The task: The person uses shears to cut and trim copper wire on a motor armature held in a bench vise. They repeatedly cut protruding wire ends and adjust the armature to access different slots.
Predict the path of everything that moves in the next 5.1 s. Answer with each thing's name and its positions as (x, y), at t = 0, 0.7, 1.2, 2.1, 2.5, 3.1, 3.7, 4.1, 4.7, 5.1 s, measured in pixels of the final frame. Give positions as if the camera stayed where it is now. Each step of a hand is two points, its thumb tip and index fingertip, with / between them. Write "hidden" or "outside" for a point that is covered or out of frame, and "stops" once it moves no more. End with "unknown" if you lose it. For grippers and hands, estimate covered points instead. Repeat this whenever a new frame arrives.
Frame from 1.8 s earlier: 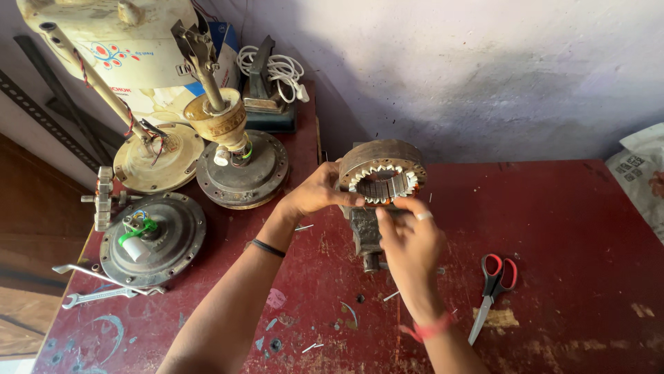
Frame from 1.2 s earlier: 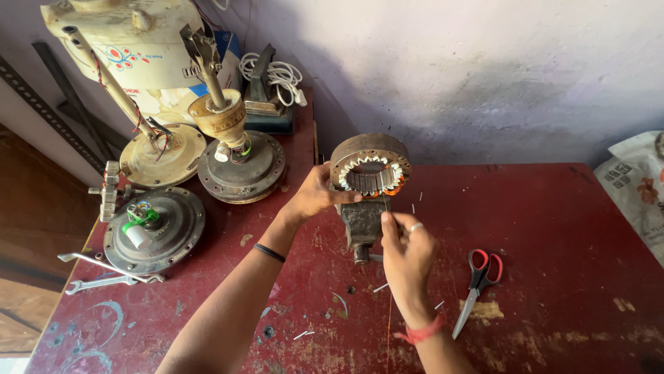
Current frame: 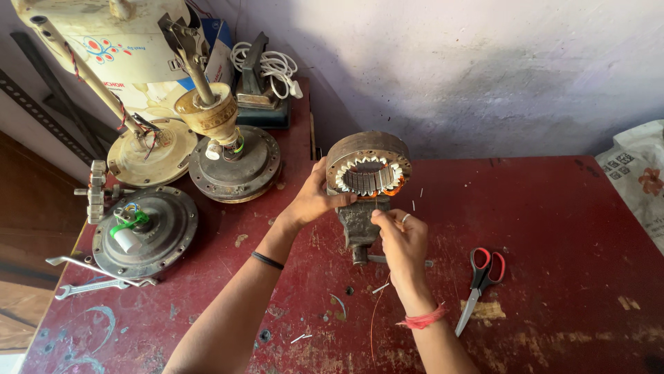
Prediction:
thin copper wire: (380, 291) (375, 290) (379, 297) (394, 285) (389, 265) stops
left hand: (355, 201)/(349, 157) (357, 201)/(355, 163) (361, 205)/(361, 167) (361, 201)/(358, 160) (360, 200)/(354, 155) (359, 199)/(353, 157) (354, 204)/(349, 159) (354, 206)/(351, 172) (353, 195)/(340, 162) (354, 196)/(339, 159)
right hand: (376, 214)/(375, 224) (385, 232)/(381, 242) (382, 250)/(381, 261) (390, 254)/(386, 264) (399, 253)/(427, 216) (371, 196)/(375, 162) (375, 201)/(375, 167) (372, 197)/(373, 167) (373, 195)/(380, 166) (373, 196)/(379, 165)

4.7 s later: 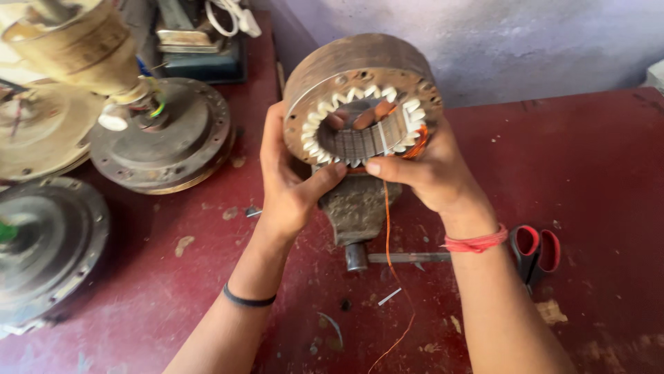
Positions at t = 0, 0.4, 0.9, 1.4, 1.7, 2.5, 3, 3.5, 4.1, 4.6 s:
red and black scissors: (529, 268) (529, 268) (529, 268) (529, 268) (529, 268) (505, 275) outside (572, 75) (579, 97) (512, 119)
left hand: (341, 167)/(315, 112) (342, 169)/(313, 106) (342, 173)/(328, 117) (340, 167)/(325, 115) (341, 172)/(327, 110) (344, 167)/(331, 105) (345, 167)/(334, 105) (345, 164)/(336, 110) (346, 164)/(337, 117) (349, 170)/(337, 109)
right hand: (374, 166)/(383, 115) (375, 167)/(382, 113) (377, 168)/(382, 114) (375, 156)/(371, 112) (379, 158)/(384, 90) (504, 328)/(515, 328) (579, 190)/(566, 172) (457, 124)/(424, 140) (447, 130)/(440, 116) (410, 149)/(409, 139)

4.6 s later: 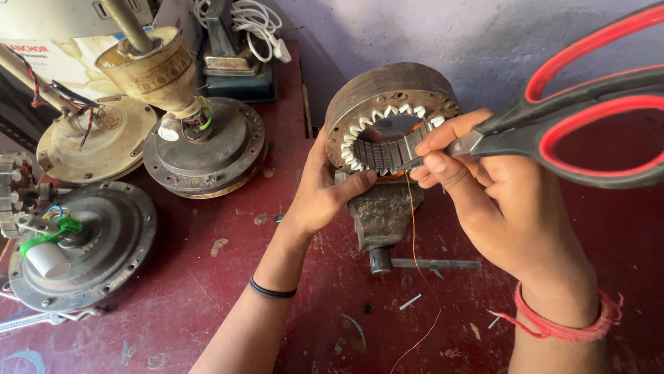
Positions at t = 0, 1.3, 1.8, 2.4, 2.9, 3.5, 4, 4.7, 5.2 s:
red and black scissors: (519, 132) (490, 136) (489, 143) (493, 135) (493, 148) (427, 280) (437, 276) (434, 270) (427, 271)
right hand: (432, 155)/(431, 147) (428, 154)/(431, 145) (432, 159)/(435, 153) (438, 151)/(440, 144) (429, 159)/(436, 155) (408, 208)/(419, 223) (407, 214)/(423, 224) (410, 199)/(425, 221) (407, 199)/(422, 219)

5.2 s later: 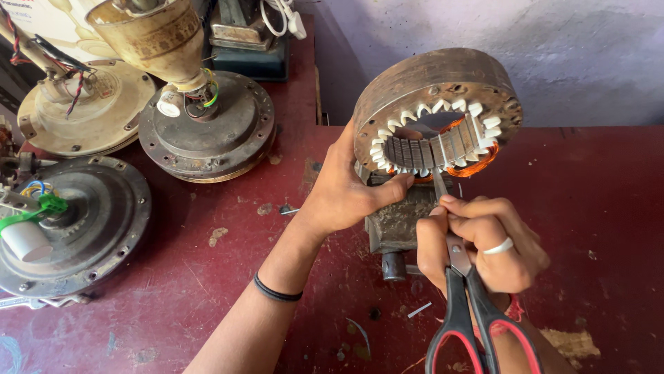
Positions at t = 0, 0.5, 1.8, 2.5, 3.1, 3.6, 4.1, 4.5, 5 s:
red and black scissors: (465, 291) (514, 320) (504, 308) (456, 304) (556, 285) (543, 280) outside outside (519, 24)
left hand: (407, 183)/(403, 118) (408, 186)/(408, 128) (397, 183)/(397, 120) (392, 184)/(399, 122) (397, 182)/(399, 126) (395, 180)/(397, 132) (393, 183)/(397, 128) (403, 188)/(409, 140) (409, 184)/(404, 138)
right hand: (436, 203)/(453, 228) (454, 222)/(471, 241) (430, 210)/(450, 226) (405, 215)/(426, 227) (461, 217)/(482, 217) (456, 218)/(474, 215) (596, 178)/(628, 172) outside (479, 80)/(459, 83)

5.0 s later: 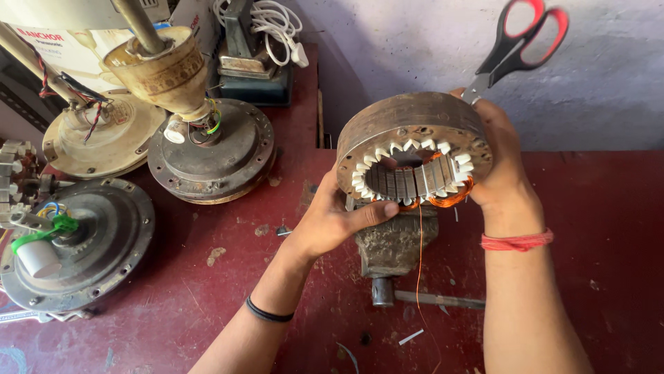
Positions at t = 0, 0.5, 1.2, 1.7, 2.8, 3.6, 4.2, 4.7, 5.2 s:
red and black scissors: (501, 60) (483, 59) (471, 68) (464, 75) (441, 83) (477, 77) (452, 77) (442, 84) (452, 85)
left hand: (395, 211)/(391, 166) (395, 214)/(389, 161) (397, 216)/(394, 170) (397, 216)/(395, 168) (396, 216)/(396, 171) (389, 216)/(384, 157) (388, 216)/(376, 140) (389, 214)/(385, 156) (387, 216)/(388, 164)
right hand: (466, 111)/(447, 113) (464, 117)/(443, 109) (471, 111)/(449, 113) (467, 116)/(448, 116) (448, 111)/(434, 112) (447, 111)/(433, 114) (443, 126)/(432, 129) (444, 120)/(432, 125) (446, 111)/(435, 118)

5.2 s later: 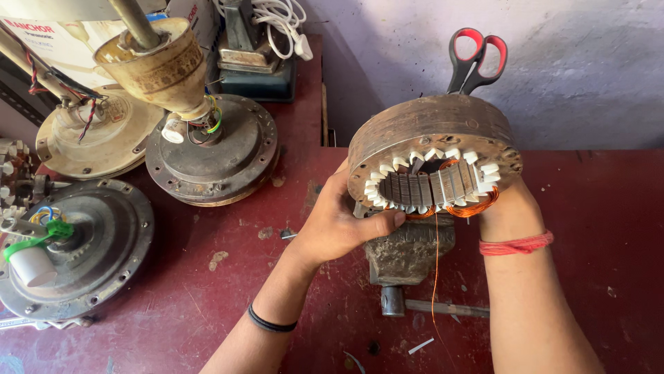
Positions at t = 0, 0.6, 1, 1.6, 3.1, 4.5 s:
red and black scissors: (467, 78) (469, 79) (473, 75) (519, 60) (532, 298) (532, 298)
thin copper wire: (434, 293) (434, 293) (434, 293) (434, 293) (434, 293) outside
left hand: (399, 220)/(400, 165) (398, 221)/(398, 159) (401, 221)/(407, 175) (400, 214)/(399, 164) (400, 222)/(401, 157) (433, 292)/(444, 252)
right hand: (460, 107)/(448, 113) (467, 99)/(455, 107) (468, 95)/(456, 105) (488, 93)/(475, 103) (427, 215)/(434, 168) outside

